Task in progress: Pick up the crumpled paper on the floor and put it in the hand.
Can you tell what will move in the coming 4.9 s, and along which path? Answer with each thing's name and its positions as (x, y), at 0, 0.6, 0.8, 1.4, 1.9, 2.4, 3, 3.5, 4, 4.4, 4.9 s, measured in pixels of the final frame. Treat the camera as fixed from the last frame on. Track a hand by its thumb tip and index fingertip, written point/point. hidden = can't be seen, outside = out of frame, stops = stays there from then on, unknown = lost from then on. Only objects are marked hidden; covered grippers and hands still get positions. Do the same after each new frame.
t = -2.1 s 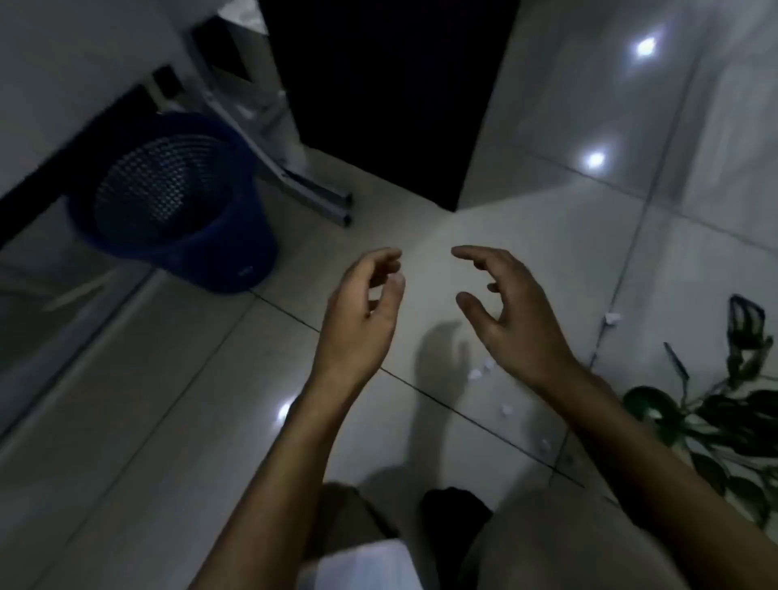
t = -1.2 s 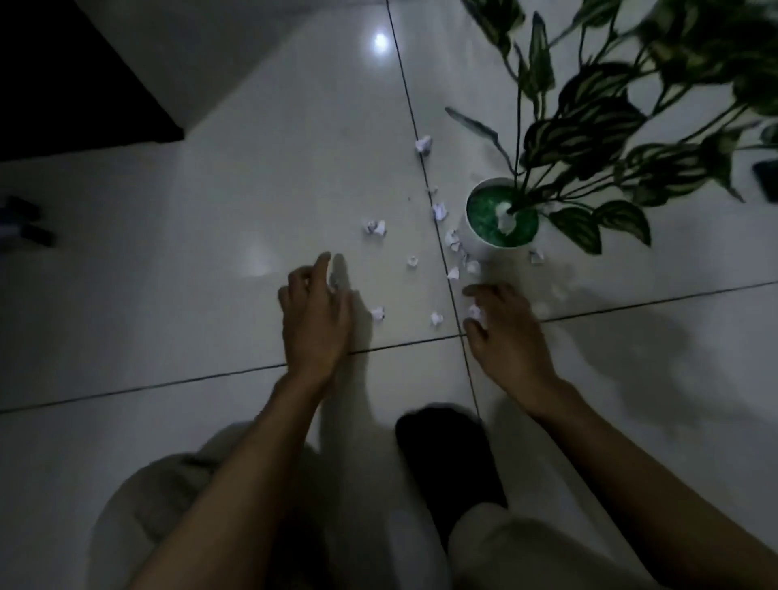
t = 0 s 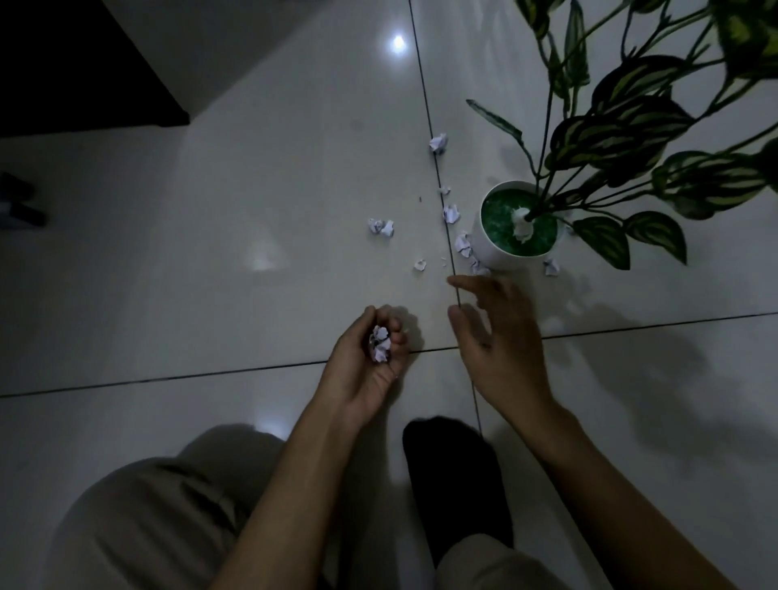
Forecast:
bunch of crumpled paper scraps: (381, 343) (356, 333) (347, 336) (327, 336) (385, 310) (375, 313) (364, 307) (358, 311) (335, 309) (310, 312) (294, 327)
left hand: (380, 308)/(391, 317) (355, 306)/(371, 294) (343, 311)/(354, 296) (284, 314)/(333, 301) (324, 284)/(389, 267) (320, 283)/(381, 271) (284, 291)/(359, 266) (298, 284)/(358, 268) (274, 287)/(333, 269) (238, 295)/(301, 270) (218, 313)/(275, 278)
right hand: (456, 309)/(453, 278) (452, 309)/(446, 285) (438, 307)/(434, 299) (379, 321)/(375, 316) (417, 277)/(411, 241) (418, 273)/(461, 228) (373, 281)/(376, 271) (387, 252)/(388, 207) (376, 303)/(366, 286) (381, 300)/(365, 291) (362, 276)/(360, 268)

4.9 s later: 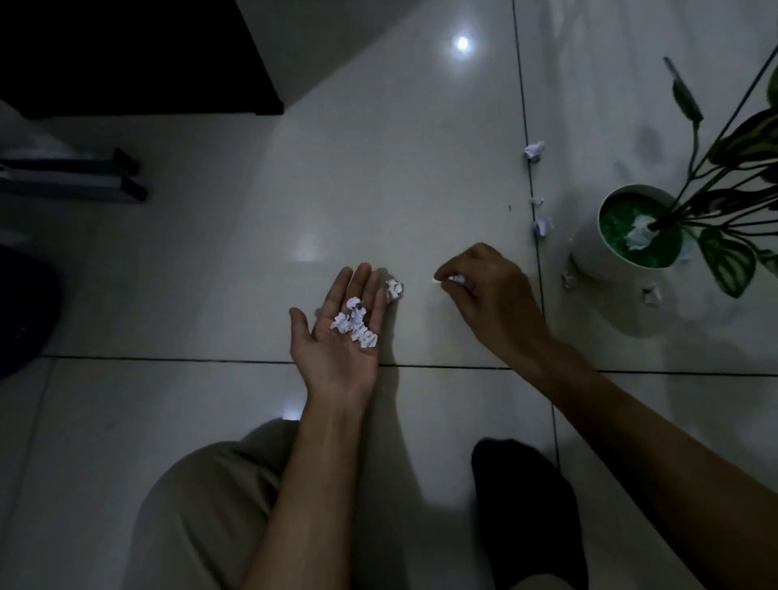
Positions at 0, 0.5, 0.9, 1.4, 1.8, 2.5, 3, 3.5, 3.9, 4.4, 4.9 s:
bunch of crumpled paper scraps: (355, 324) (343, 326) (379, 328) (391, 313) (371, 317) (404, 309) (427, 274) (446, 246) (449, 231) (455, 249) (496, 301)
left hand: (301, 304)/(356, 275) (283, 312)/(341, 280) (332, 304)/(382, 285) (377, 285)/(406, 270) (358, 288)/(386, 269) (384, 283)/(417, 266) (402, 251)/(441, 236) (418, 227)/(462, 214) (424, 208)/(466, 199) (435, 223)/(478, 209) (503, 268)/(527, 255)
right hand: (447, 283)/(444, 274) (387, 296)/(382, 286) (394, 305)/(391, 288) (459, 269)/(453, 257) (408, 275)/(394, 239) (458, 261)/(463, 228) (488, 234)/(530, 185) (530, 230)/(507, 222) (530, 169)/(520, 138) (507, 212)/(491, 204) (640, 301)/(630, 301)

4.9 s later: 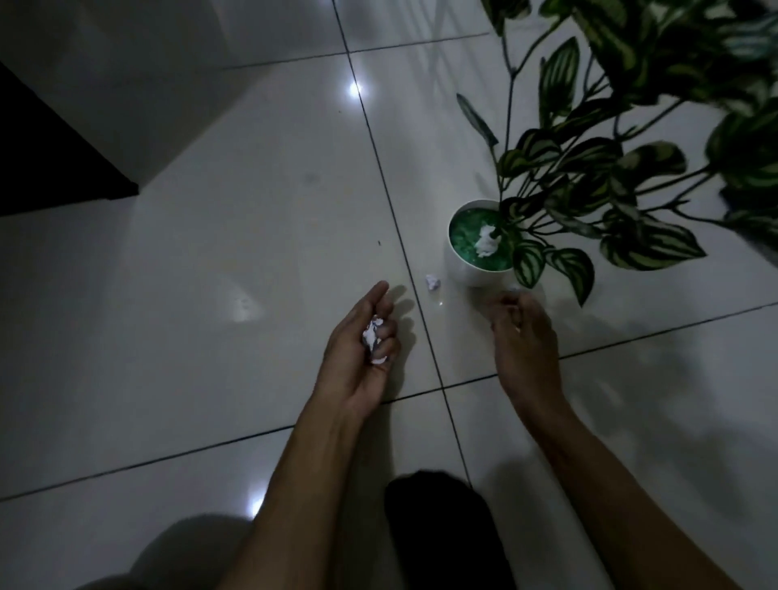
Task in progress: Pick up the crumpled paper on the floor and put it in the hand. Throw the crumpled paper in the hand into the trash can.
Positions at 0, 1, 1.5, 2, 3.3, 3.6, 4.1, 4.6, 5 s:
bunch of crumpled paper scraps: (374, 338) (436, 299) (406, 318) (370, 330) outside outside outside hidden hidden
left hand: (374, 305)/(392, 288) (438, 276)/(422, 276) (415, 300)/(412, 306) (370, 307)/(372, 298) outside outside unknown
right hand: (500, 307)/(491, 310) (491, 287)/(504, 292) (484, 318)/(506, 330) (453, 308)/(435, 324) (63, 238)/outside outside unknown

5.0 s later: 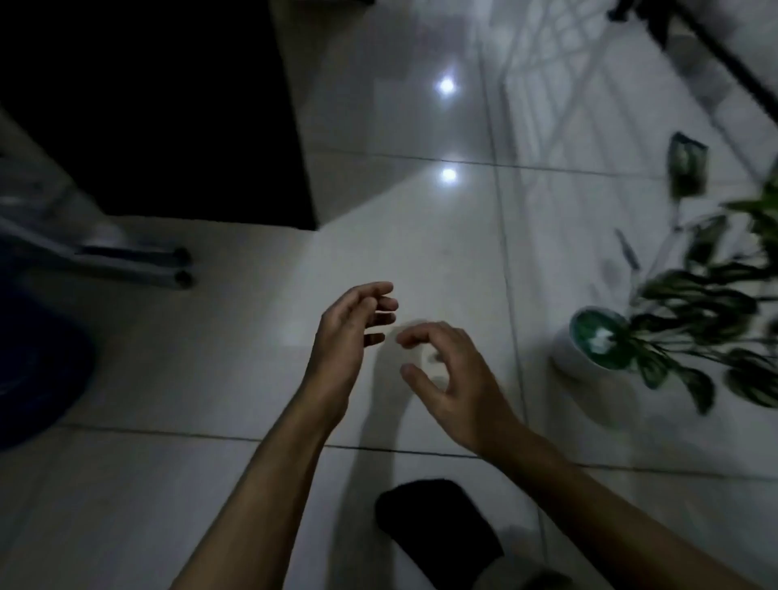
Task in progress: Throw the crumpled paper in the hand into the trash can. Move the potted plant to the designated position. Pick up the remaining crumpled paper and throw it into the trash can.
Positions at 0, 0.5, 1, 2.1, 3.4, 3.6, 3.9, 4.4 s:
potted plant with striped leaves: (644, 319) (644, 319) (644, 319) (553, 271) (260, 320) (262, 338) stops
left hand: (368, 298)/(396, 287) (516, 368)/(519, 349) (559, 353)/(556, 338) (514, 343)/(492, 303) (261, 425)/(213, 378) (276, 439)/(262, 418) (412, 385)/(416, 376) (531, 356)/(547, 360)
right hand: (399, 368)/(396, 343) (521, 437)/(530, 407) (541, 419)/(542, 421) (517, 344)/(544, 301) (269, 416)/(269, 369) (318, 396)/(326, 347) (463, 383)/(468, 363) (610, 365)/(655, 346)

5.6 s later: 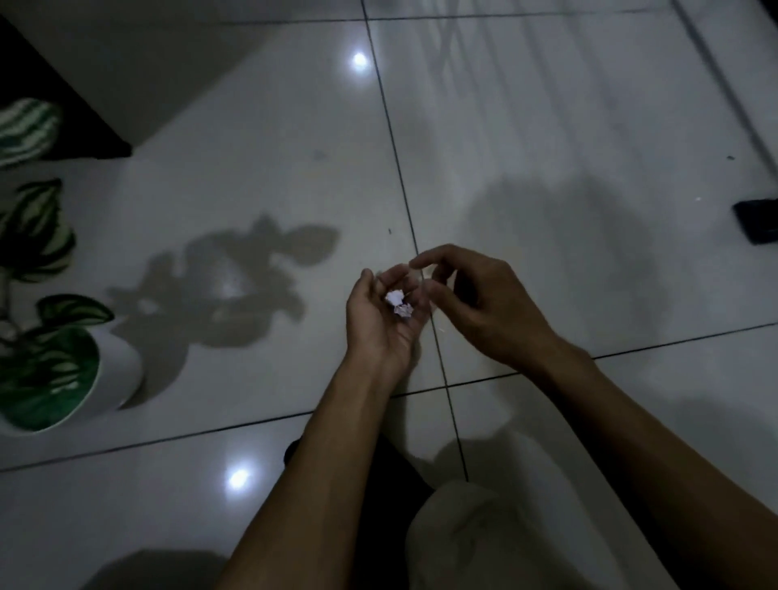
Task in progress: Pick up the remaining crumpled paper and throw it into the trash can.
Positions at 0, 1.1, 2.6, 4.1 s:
potted plant with striped leaves: (44, 347) outside hidden hidden
small pair of crumpled paper scraps: (399, 303) (130, 476) hidden hidden
left hand: (372, 271)/(412, 272) (90, 458)/(84, 493) outside unknown
right hand: (426, 280)/(412, 267) (70, 447)/(79, 354) outside unknown

